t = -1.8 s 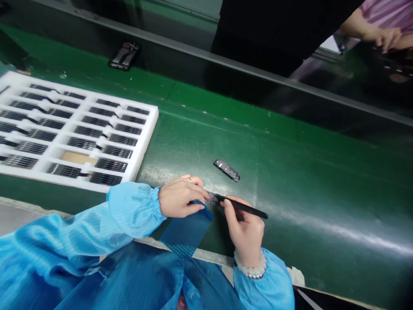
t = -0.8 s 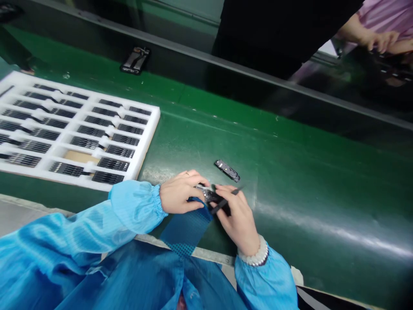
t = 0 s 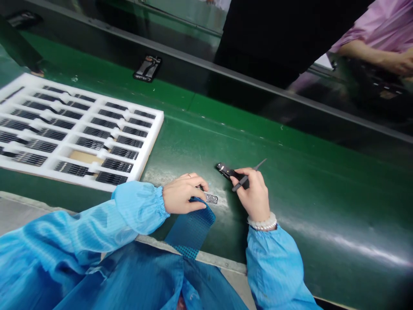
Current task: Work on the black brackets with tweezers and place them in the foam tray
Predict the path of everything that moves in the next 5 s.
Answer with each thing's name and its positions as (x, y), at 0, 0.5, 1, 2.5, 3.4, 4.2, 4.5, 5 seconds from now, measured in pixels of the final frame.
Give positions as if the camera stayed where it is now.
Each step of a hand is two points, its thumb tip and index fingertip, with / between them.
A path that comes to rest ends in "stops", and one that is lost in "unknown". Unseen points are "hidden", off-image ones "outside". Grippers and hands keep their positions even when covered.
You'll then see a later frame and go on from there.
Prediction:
black tweezers: (248, 176) (257, 210) (246, 213) (248, 209) (244, 200) (244, 202) (244, 211) (219, 197)
blue adhesive film sheet: (191, 229) (200, 223) (198, 224) (198, 225) (190, 235) (190, 236) (189, 236) (188, 244)
black bracket: (208, 197) hidden hidden hidden (210, 199) (210, 198) (210, 199) (219, 184)
left hand: (206, 206)/(204, 205) (210, 202)/(205, 201) (211, 204)/(205, 202) (209, 210)/(204, 207) (207, 215)/(202, 213) (206, 215)/(202, 214) (206, 214)/(202, 214) (207, 228)/(204, 227)
right hand: (235, 178)/(237, 173) (247, 206)/(239, 191) (223, 209)/(221, 201) (228, 205)/(227, 199) (225, 197)/(223, 196) (224, 199)/(223, 197) (225, 204)/(223, 199) (216, 204)/(206, 196)

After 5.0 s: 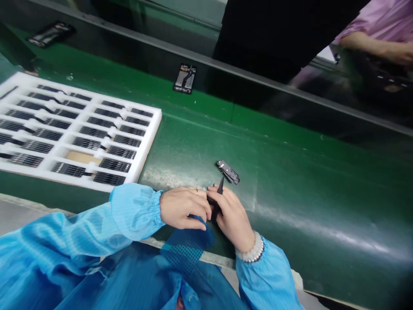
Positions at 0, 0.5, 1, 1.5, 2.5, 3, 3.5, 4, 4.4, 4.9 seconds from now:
black tweezers: (218, 196) (238, 174) (243, 178) (227, 179) (233, 182) (233, 184) (248, 189) (249, 190) (251, 193) (253, 193)
blue adhesive film sheet: (188, 244) (197, 222) (203, 218) stops
black bracket: (218, 183) (227, 168) (231, 171) hidden hidden hidden hidden hidden hidden hidden
stack of black brackets: hidden hidden hidden hidden hidden hidden (81, 169) (183, 156) (206, 171) (208, 177)
left hand: (207, 227)/(204, 226) (207, 199)/(203, 195) (208, 200)/(207, 179) (216, 173)/(214, 160) (82, 154)/(95, 149) (81, 171)/(85, 168) (79, 171)/(81, 170) (180, 163)/(180, 155) (201, 180)/(207, 167) (206, 178)/(210, 166)
right hand: (215, 203)/(206, 195) (227, 175)/(229, 166) (233, 178)/(234, 170) (221, 182)/(216, 176) (213, 187)/(222, 169) (215, 189)/(222, 171) (228, 194)/(235, 174) (236, 185)/(240, 175) (239, 188)/(242, 179) (244, 189)/(244, 178)

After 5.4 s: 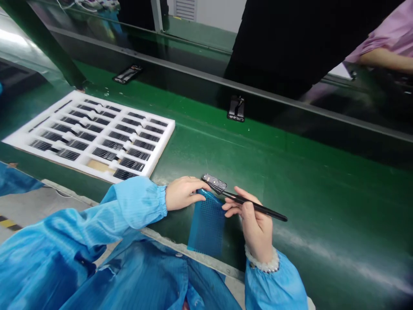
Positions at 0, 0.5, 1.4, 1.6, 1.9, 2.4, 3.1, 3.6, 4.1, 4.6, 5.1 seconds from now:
black tweezers: (254, 206) (256, 206) (259, 205) (259, 205) (256, 215) (245, 213) (244, 212) (256, 192) (254, 189) (254, 192) (256, 196)
blue adhesive film sheet: (207, 224) (210, 221) (204, 230) (202, 231) (205, 227) (202, 228) (200, 229) (202, 225) stops
left hand: (205, 199)/(210, 191) (208, 193)/(216, 191) (212, 217)/(217, 200) (214, 212)/(215, 205) (212, 206)/(213, 204) (211, 205)/(210, 206) (211, 206)/(210, 207) (212, 200)/(209, 202) stops
right hand: (245, 200)/(236, 188) (244, 200)/(239, 190) (246, 199)/(245, 187) (251, 200)/(243, 190) (237, 209)/(236, 201) (227, 213)/(225, 206) (227, 211)/(225, 206) (241, 186)/(241, 185) (239, 184)/(238, 184) (238, 188)/(238, 186) (242, 191)/(242, 185)

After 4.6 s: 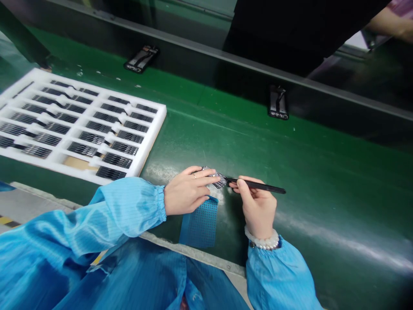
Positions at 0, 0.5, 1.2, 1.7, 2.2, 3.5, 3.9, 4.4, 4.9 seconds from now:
black tweezers: (256, 185) (258, 190) (244, 189) (264, 203) (248, 207) (249, 203) stops
blue adhesive film sheet: (199, 223) (199, 223) (199, 214) (203, 213) (203, 214) (198, 216) stops
black bracket: (216, 177) (216, 177) (221, 177) (231, 174) stops
right hand: (238, 181)/(238, 178) (243, 185)/(242, 178) (230, 186)/(230, 177) (250, 196)/(248, 179) (227, 203)/(226, 194) (227, 200)/(226, 194) (225, 200)/(223, 193) (226, 199)/(225, 194) (228, 199)/(228, 192)

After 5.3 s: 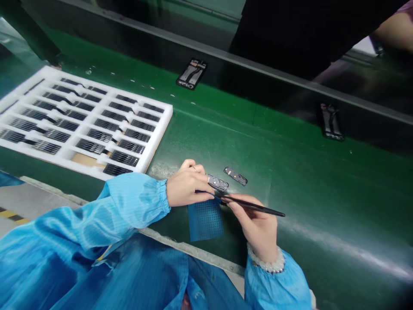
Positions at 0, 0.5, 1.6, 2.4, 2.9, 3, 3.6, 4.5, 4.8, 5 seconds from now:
black tweezers: (252, 206) (250, 205) (250, 206) (248, 207) (251, 206) (255, 202) (257, 190) (255, 201) (255, 200) (249, 195)
blue adhesive film sheet: (205, 218) (204, 218) (203, 218) (201, 220) (202, 220) (204, 219) (197, 223) (197, 223) (196, 223) (193, 217)
right hand: (229, 202)/(228, 195) (229, 202)/(226, 196) (228, 203)/(226, 197) (225, 204)/(224, 198) (229, 203)/(228, 197) (234, 198)/(234, 192) (238, 184)/(237, 182) (237, 194)/(237, 187) (240, 194)/(240, 186) (236, 191)/(235, 179)

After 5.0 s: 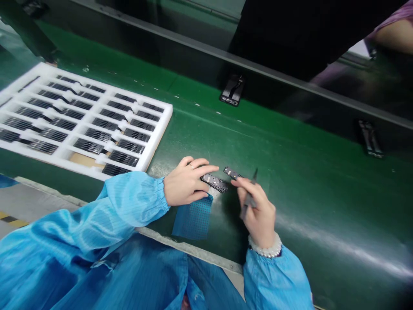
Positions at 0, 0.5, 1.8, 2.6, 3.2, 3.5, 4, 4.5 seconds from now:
black tweezers: (249, 195) (256, 187) (248, 207) (251, 205) (250, 207) stops
blue adhesive film sheet: (193, 217) (194, 216) (198, 213) (206, 214) (202, 213) (201, 213) (199, 213) (198, 214)
black bracket: (215, 182) (232, 177) (234, 174) stops
left hand: (209, 194)/(206, 193) (209, 192)/(206, 192) (212, 190)/(208, 193) (214, 191)/(215, 189) (214, 192)/(210, 193) (214, 193)/(209, 194) stops
right hand: (236, 191)/(235, 179) (235, 187)/(236, 181) (228, 204)/(227, 195) (233, 201)/(232, 193) (230, 203)/(228, 195) (229, 204)/(227, 195) (229, 203)/(227, 196) (226, 205)/(225, 196)

